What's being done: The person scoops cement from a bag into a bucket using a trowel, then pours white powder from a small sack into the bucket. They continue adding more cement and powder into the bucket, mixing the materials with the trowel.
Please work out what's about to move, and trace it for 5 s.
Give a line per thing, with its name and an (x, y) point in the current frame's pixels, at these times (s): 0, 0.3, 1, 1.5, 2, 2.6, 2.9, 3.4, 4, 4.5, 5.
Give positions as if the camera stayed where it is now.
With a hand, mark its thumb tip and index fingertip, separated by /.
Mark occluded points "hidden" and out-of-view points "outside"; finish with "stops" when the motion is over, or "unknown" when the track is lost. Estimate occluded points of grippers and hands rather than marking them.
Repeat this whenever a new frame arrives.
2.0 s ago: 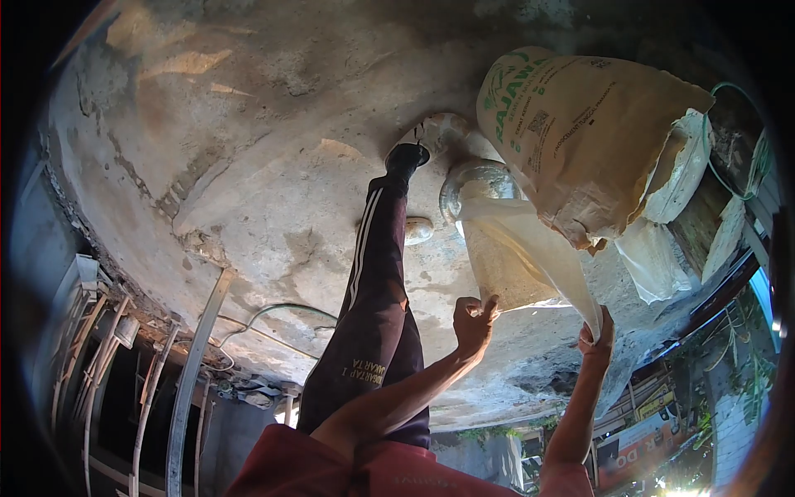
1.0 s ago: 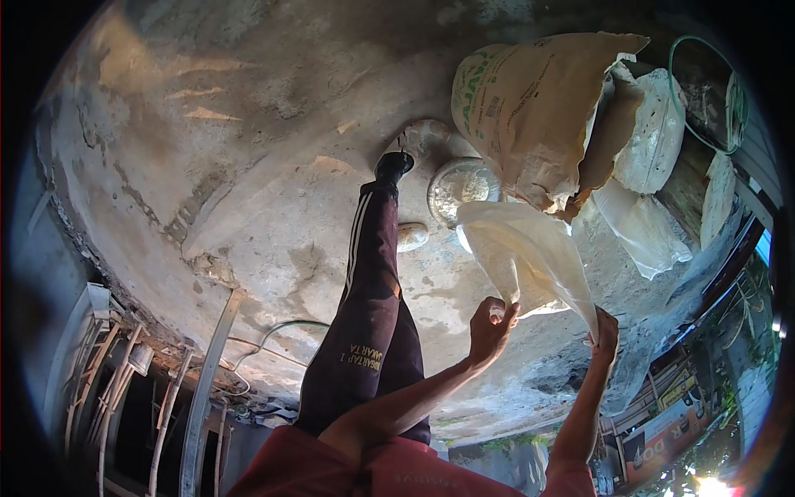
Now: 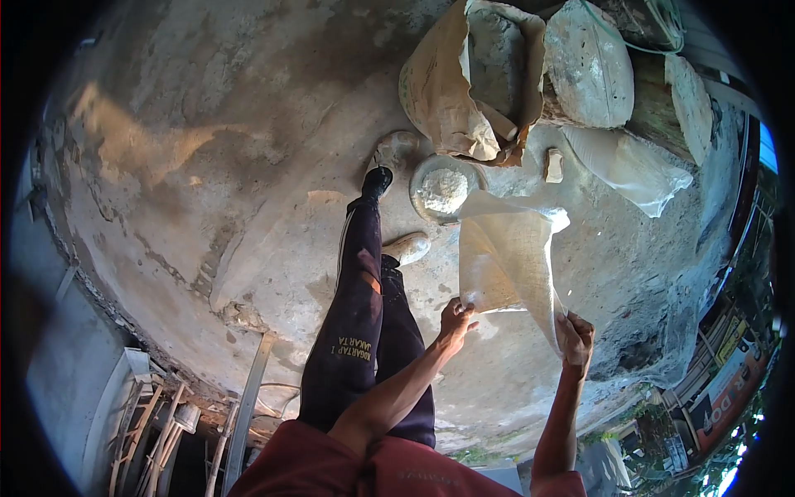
small white woven sack: (511, 257) (503, 278) (482, 295) (482, 275) (507, 275) (496, 237) (518, 241) (566, 195) (552, 183) stops
wooden-handled metal trowel: (489, 116) (489, 116) (489, 116) (489, 116) (489, 116) (489, 116) (489, 116) (489, 116) (474, 90) (492, 92) (562, 162)
left hand: (474, 301)/(470, 297) (448, 259)/(462, 266) (449, 228)/(468, 232) (463, 220)/(471, 225) (529, 262)/(533, 260) (523, 223)/(524, 224) (540, 229)/(539, 230) (489, 249)/(482, 229) (411, 209)/(396, 191) (418, 222)/(399, 199) (402, 249)/(382, 227)
right hand: (560, 315)/(558, 305) (537, 372)/(538, 362) (530, 355)/(529, 347) (533, 353)/(532, 352) (546, 329)/(537, 323) (571, 297)/(581, 293) (595, 299)/(604, 298) (602, 231)/(619, 235) (492, 118)/(487, 110) (505, 103)/(515, 119) (575, 216)/(551, 224)

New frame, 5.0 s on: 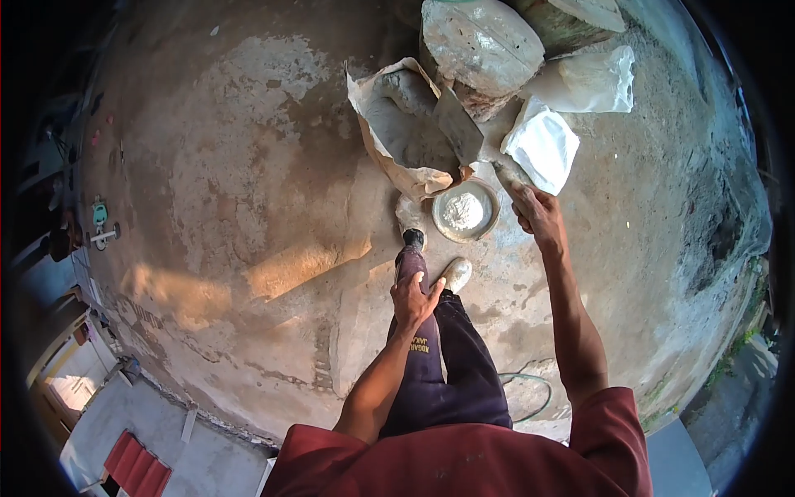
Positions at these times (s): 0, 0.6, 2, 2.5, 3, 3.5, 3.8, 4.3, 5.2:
wooden-handled metal trowel: (486, 153) (479, 240) (474, 216) (479, 232) (517, 177) (416, 138) (417, 151) (405, 147) (477, 168)
left hand: (441, 277)/(421, 270) (441, 293)/(422, 285) (439, 299)/(419, 295) (440, 296)/(419, 292) (440, 265)/(418, 261) (428, 240)/(408, 243) (430, 233)/(409, 234) (428, 241)/(408, 240) (442, 277)/(423, 275)
right hand: (519, 182)/(513, 199) (496, 241)/(508, 245) (480, 215)/(490, 217) (487, 238)/(494, 239) (545, 216)/(553, 202) (422, 148)/(424, 148) (427, 159)/(422, 155) (430, 163)/(424, 150) (507, 213)/(514, 185)

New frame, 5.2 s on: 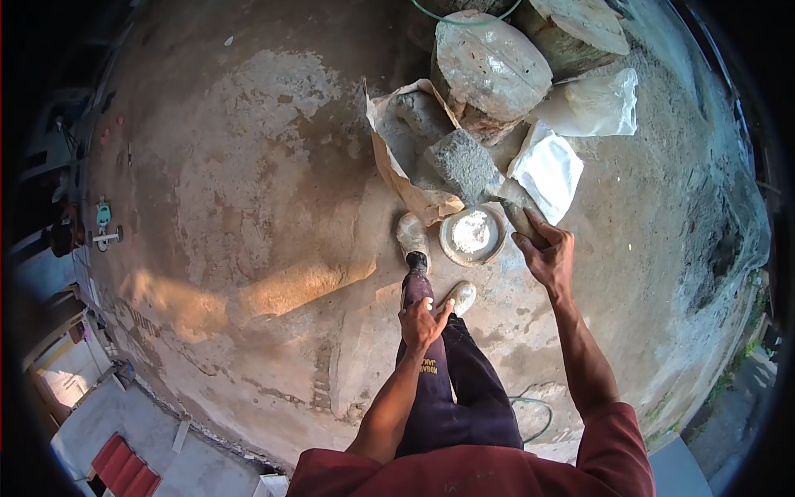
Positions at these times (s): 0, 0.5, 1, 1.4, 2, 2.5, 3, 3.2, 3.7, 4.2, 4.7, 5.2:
wooden-handled metal trowel: (489, 191) (519, 261) (490, 257) (489, 251) (496, 238) (484, 253) (479, 260) (480, 257) (491, 242) (478, 223) (470, 243) (531, 237)
left hand: (450, 300)/(430, 298) (452, 316)/(430, 311) (454, 328)/(433, 323) (453, 325)/(431, 322) (451, 322)/(430, 318) (451, 320)/(430, 317) (451, 318)/(429, 315) (452, 318)/(428, 314) (450, 317)/(429, 311) (448, 315)/(427, 312) (447, 317)/(425, 313) (445, 300)/(422, 297)
right hand: (518, 236)/(525, 209) (534, 292)/(542, 272) (497, 274)/(503, 262) (500, 255)/(503, 257) (506, 241)/(509, 240) (490, 257)/(493, 256) (492, 256)/(501, 270) (495, 254)/(503, 267) (499, 239)/(503, 238) (482, 235)/(484, 234) (481, 259)/(481, 254) (549, 269)/(549, 244)

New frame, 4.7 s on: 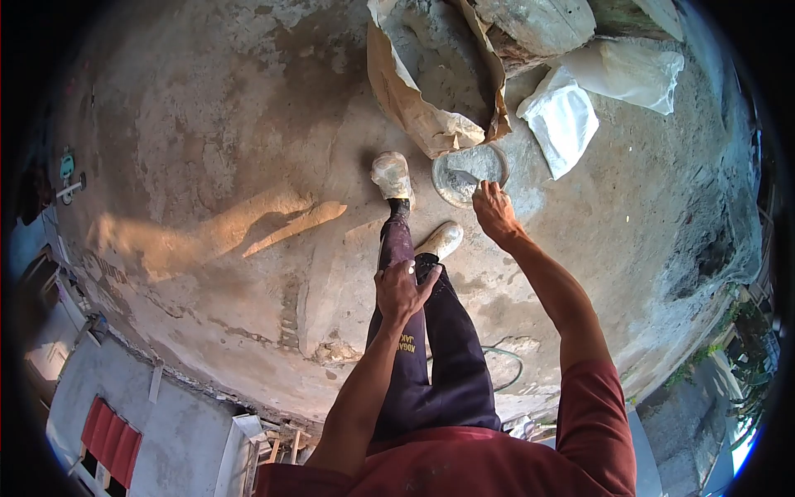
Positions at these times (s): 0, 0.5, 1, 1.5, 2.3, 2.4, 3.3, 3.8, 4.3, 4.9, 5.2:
wooden-handled metal trowel: (471, 184) (557, 195) (468, 76) (447, 60) (447, 84) (444, 90) (428, 79) (459, 79) (474, 83) (501, 98) (555, 166)
left hand: (437, 269)/(410, 261) (436, 249)/(409, 242) (434, 222)/(405, 218) (425, 196)/(398, 198) (425, 188)/(397, 189) (423, 188)/(394, 190) (435, 212)/(406, 210) (431, 232)/(407, 229) (426, 238)/(400, 235) (426, 240)/(400, 239) (431, 245)/(405, 242)
right hand: (481, 204)/(482, 198) (571, 238)/(577, 209) (494, 103)/(493, 100) (461, 83)/(461, 87) (435, 108)/(439, 104) (435, 111)/(440, 107) (446, 114)/(452, 95) (479, 124)/(481, 101) (501, 131)/(501, 107) (535, 166)/(535, 135) (572, 231)/(575, 197)

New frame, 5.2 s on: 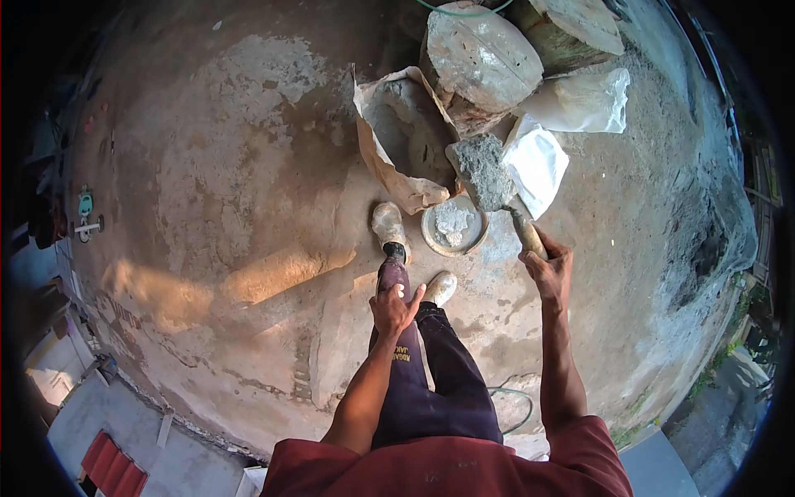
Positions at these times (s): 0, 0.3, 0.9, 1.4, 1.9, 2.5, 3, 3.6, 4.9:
wooden-handled metal trowel: (504, 204) (512, 248) (470, 243) (477, 240) (480, 230) (465, 232) (467, 241) (456, 232) (484, 235)
left hand: (422, 287)/(400, 287) (429, 298)/(406, 295) (432, 311)/(410, 308) stops
right hand: (525, 252)/(527, 225) (526, 285)/(528, 263) (478, 259)/(484, 249) (479, 239)/(489, 245) (484, 241)/(488, 240) (473, 257)/(468, 246) (476, 263)/(470, 254) (467, 248)/(466, 241) (496, 236)/(499, 247)

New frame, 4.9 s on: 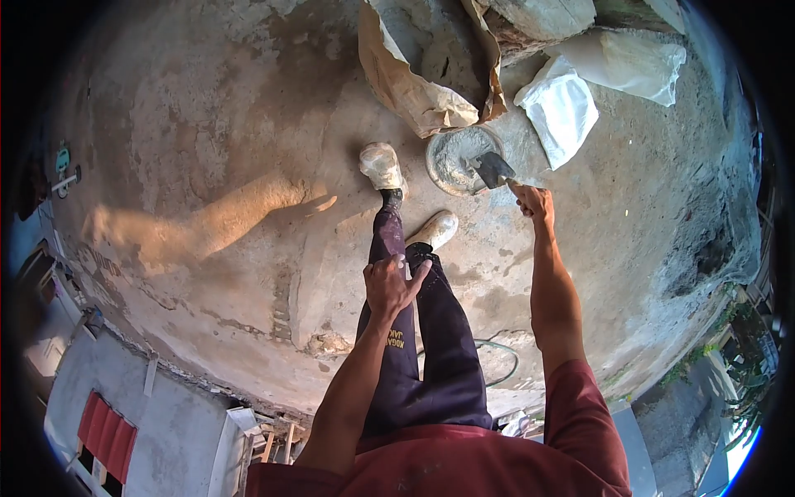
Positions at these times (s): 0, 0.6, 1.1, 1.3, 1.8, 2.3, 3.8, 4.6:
wooden-handled metal trowel: (502, 178) (494, 181) (502, 182) (490, 169) (478, 185) (496, 179) (508, 172) (438, 61)
left hand: (426, 262)/(400, 255) (428, 261)/(400, 253) (430, 261)/(402, 252) (430, 261)/(402, 252) (429, 259)/(401, 251) (428, 258)/(400, 249) (432, 241)/(403, 231) (435, 205)/(400, 193)
right hand: (516, 181)/(517, 194) (505, 180)/(505, 195) (512, 188)/(511, 194) (498, 175)/(499, 183) (485, 194)/(488, 192) (510, 195)/(505, 187) (517, 213)/(515, 185) (451, 78)/(447, 67)

